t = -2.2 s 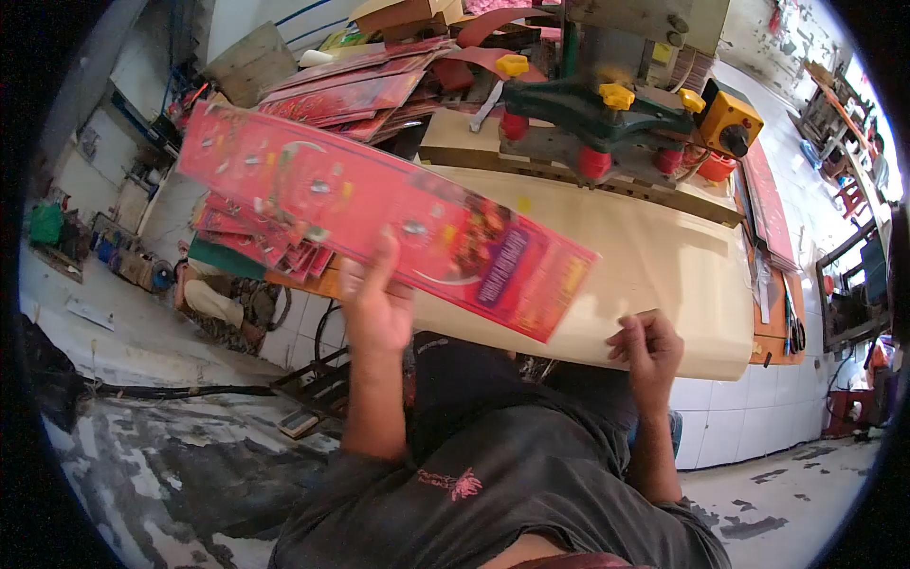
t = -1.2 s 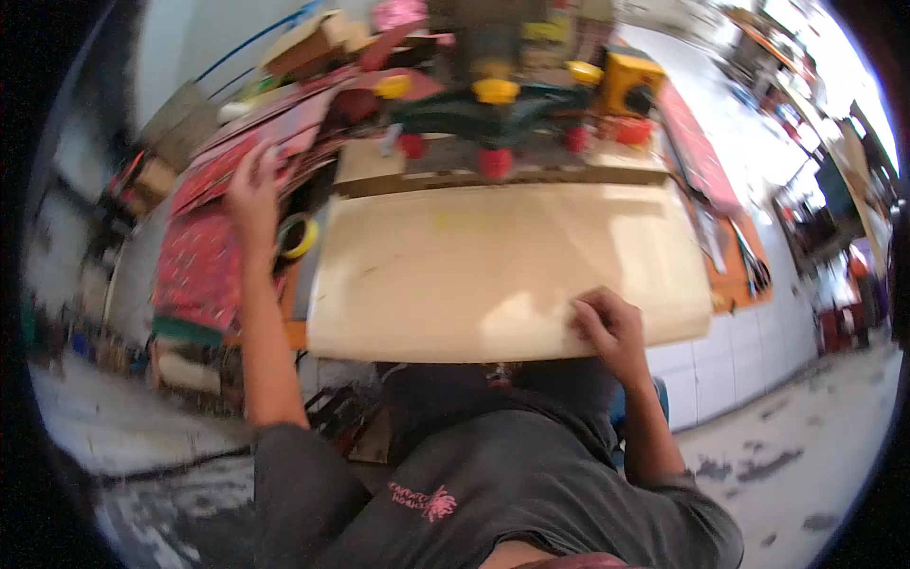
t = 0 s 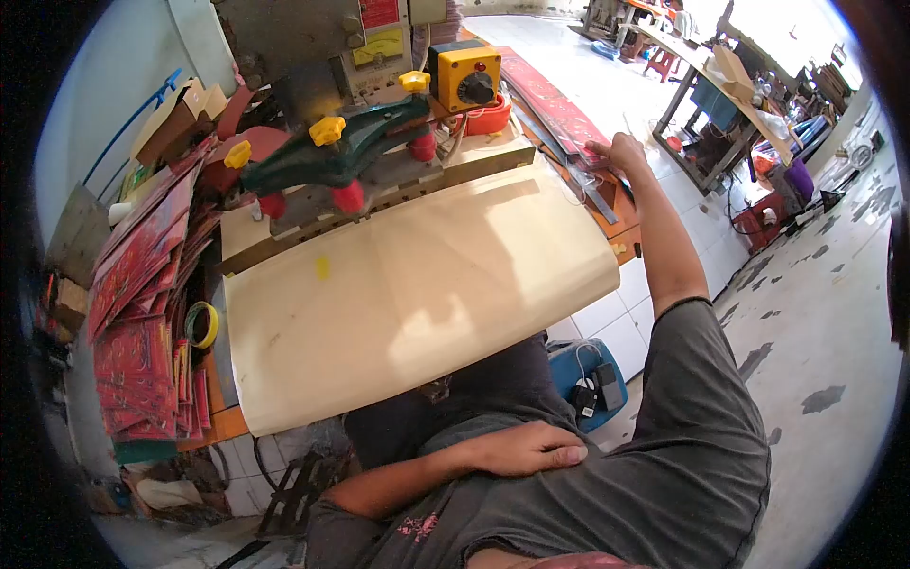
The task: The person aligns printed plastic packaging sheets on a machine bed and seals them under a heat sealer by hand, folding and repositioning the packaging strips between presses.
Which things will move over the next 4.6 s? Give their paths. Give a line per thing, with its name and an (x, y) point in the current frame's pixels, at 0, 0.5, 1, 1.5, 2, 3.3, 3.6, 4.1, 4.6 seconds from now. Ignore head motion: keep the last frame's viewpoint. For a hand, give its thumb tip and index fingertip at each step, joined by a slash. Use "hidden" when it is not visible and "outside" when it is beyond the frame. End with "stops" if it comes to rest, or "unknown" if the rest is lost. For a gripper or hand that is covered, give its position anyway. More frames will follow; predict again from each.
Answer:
long red printed packaging strip: (552, 102) (553, 104) (555, 109) (599, 109) (637, 118) (382, 291) (380, 291) (373, 280) (373, 281)
left hand: (581, 456)/(574, 459) (551, 453)/(552, 468) (527, 460)/(540, 468) (519, 463)/(519, 475) (347, 429)/(381, 430) (208, 371)/(216, 369) (205, 371)/(216, 372) (205, 377)/(212, 369) (201, 384)/(209, 378)
right hand: (583, 145)/(617, 154) (585, 147)/(615, 155) (601, 141)/(619, 151) (683, 136)/(684, 137) (731, 251)/(722, 240) (537, 206)/(525, 205) (530, 219)/(522, 218) (532, 236)/(522, 245) (535, 240)/(529, 255)

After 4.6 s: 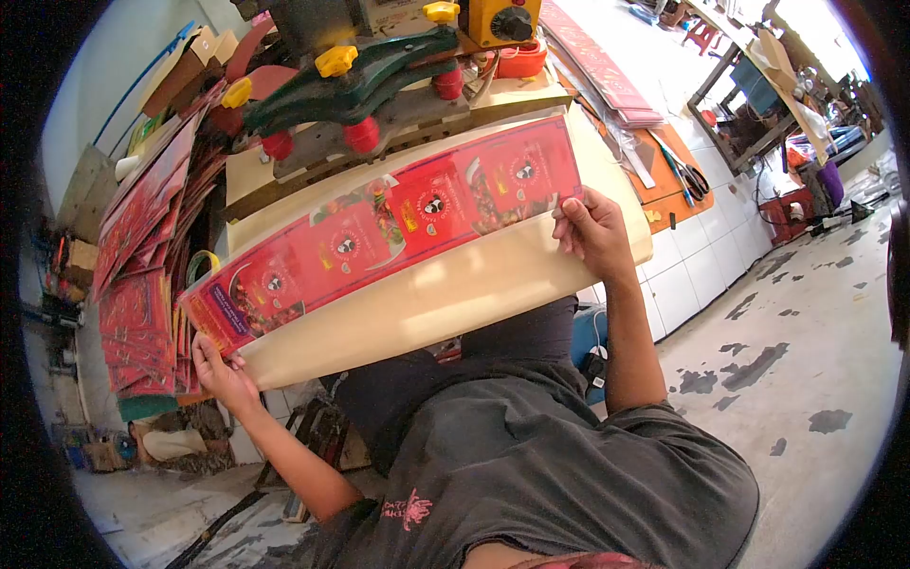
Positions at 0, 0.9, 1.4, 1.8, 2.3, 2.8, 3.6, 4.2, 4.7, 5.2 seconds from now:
long red printed packaging strip: (384, 228) (362, 236) (387, 225) (394, 216) (402, 220) (392, 222) (409, 231) (402, 190) (400, 190) (387, 192)
left hand: (199, 339)/(207, 331) (203, 340)/(209, 330) (236, 335)/(218, 304) (198, 331)/(207, 319) (206, 343)/(212, 337) (206, 353)/(209, 348) (234, 295)/(215, 271) (248, 251)/(243, 245) stops
right hand: (568, 196)/(559, 212) (583, 193)/(568, 195) (621, 180)/(611, 176) (631, 187)/(613, 196) (624, 197)/(601, 211) (621, 198)/(601, 202) (577, 158)/(580, 159) (553, 142)/(554, 138) stops

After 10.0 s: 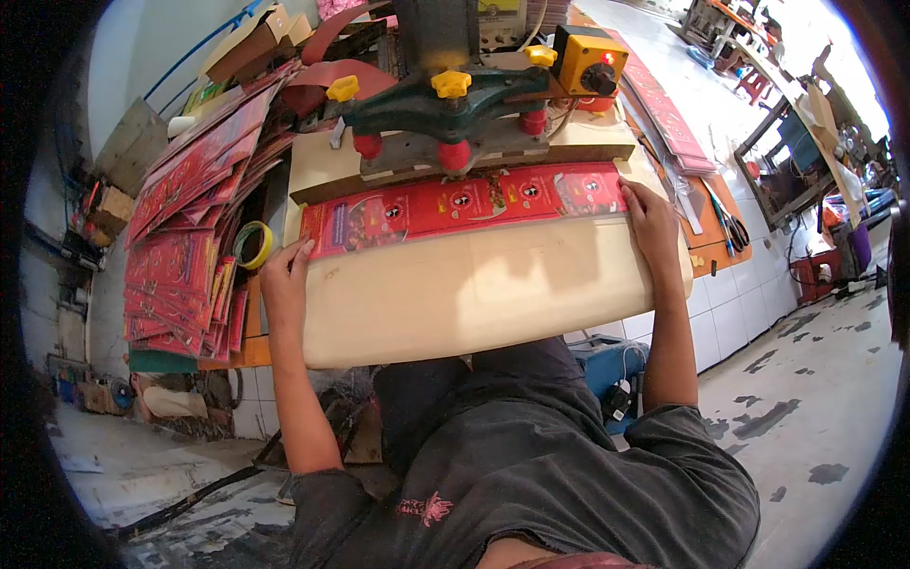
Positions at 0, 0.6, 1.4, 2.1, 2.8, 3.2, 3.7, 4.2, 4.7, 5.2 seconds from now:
long red printed packaging strip: (464, 202) (463, 201) (465, 202) (466, 201) (470, 201) (467, 201) (464, 201) (464, 204) (474, 289) (489, 381)
left hand: (307, 246)/(304, 240) (308, 246)/(305, 240) (309, 244)/(303, 239) (305, 242)/(301, 236) (312, 224)/(308, 214) (310, 223)/(307, 215) (308, 222)/(298, 215) (299, 226)/(293, 218) (266, 344)/(242, 324) (345, 324)/(340, 303)
right hand: (627, 188)/(626, 182) (628, 188)/(626, 183) (629, 190)/(625, 182) (627, 189)/(626, 182) (616, 172)/(616, 169) (615, 173)/(616, 170) (619, 172)/(618, 164) (627, 171)/(635, 146) (643, 241)/(622, 237) (582, 311)/(568, 308)

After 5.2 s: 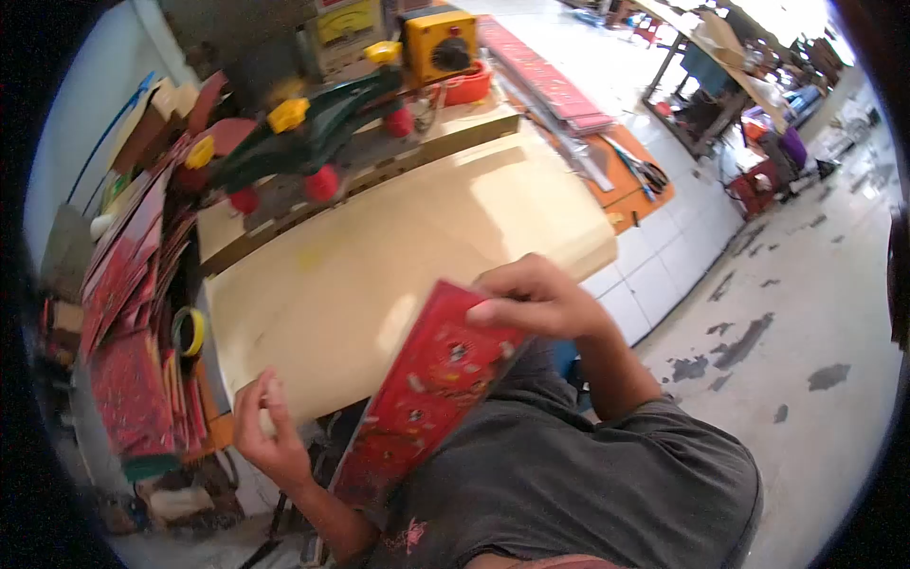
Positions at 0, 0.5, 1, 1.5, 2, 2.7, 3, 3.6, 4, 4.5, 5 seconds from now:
long red printed packaging strip: (409, 410) (421, 420) (419, 425) (420, 423) (407, 423) (402, 421) (395, 423) (394, 419) (385, 412) (385, 420) (467, 310)
left hand: (272, 389)/(264, 370) (370, 342)/(372, 322) (375, 349)/(377, 320) (374, 345)/(368, 330) (358, 347)/(349, 342) (354, 351)/(347, 343) (325, 356)/(314, 348) (352, 374)/(357, 377) (320, 369)/(339, 381) (306, 374)/(327, 385) (166, 465)/(172, 453)
right hand: (479, 316)/(470, 315) (438, 353)/(435, 345) (435, 367)/(430, 358) (433, 364)/(436, 359) (419, 363)/(419, 361) (414, 368)/(416, 367) (421, 370)/(418, 370) (440, 359)/(421, 348) (433, 358)/(418, 349) (410, 399)/(407, 387) (632, 190)/(614, 168)

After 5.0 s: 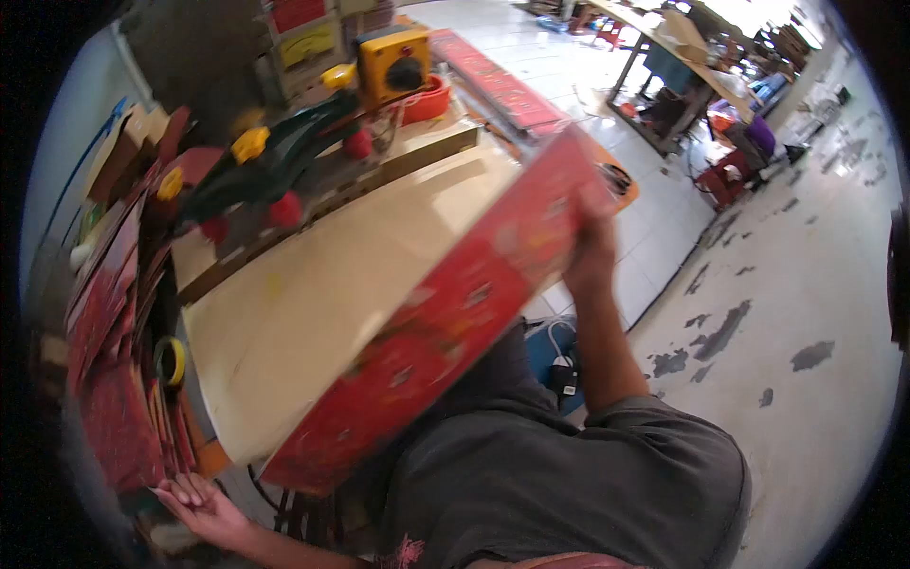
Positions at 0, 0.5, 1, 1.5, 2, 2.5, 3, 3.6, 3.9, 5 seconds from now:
long red printed packaging strip: (434, 324) (528, 207) (438, 326) (384, 353) (154, 406) (229, 344) (298, 311) (327, 294) (340, 303) (342, 294)
left hand: (159, 493)/(163, 481) (155, 543)/(150, 529) (197, 474)/(186, 451) (364, 406)/(355, 379) (154, 432)/(139, 402) (182, 410)/(175, 386) (172, 432)/(165, 413) (169, 396)/(167, 393) (202, 398)/(201, 396) (206, 363)/(195, 348)
right hand: (589, 193)/(570, 173) (683, 175)/(670, 162) (564, 163)/(547, 154) (471, 172)/(443, 179) (433, 382)/(390, 357) (417, 283)/(395, 302) (513, 211)/(496, 197) (530, 189)/(525, 180) (518, 214)/(510, 208) (491, 204)/(503, 198)

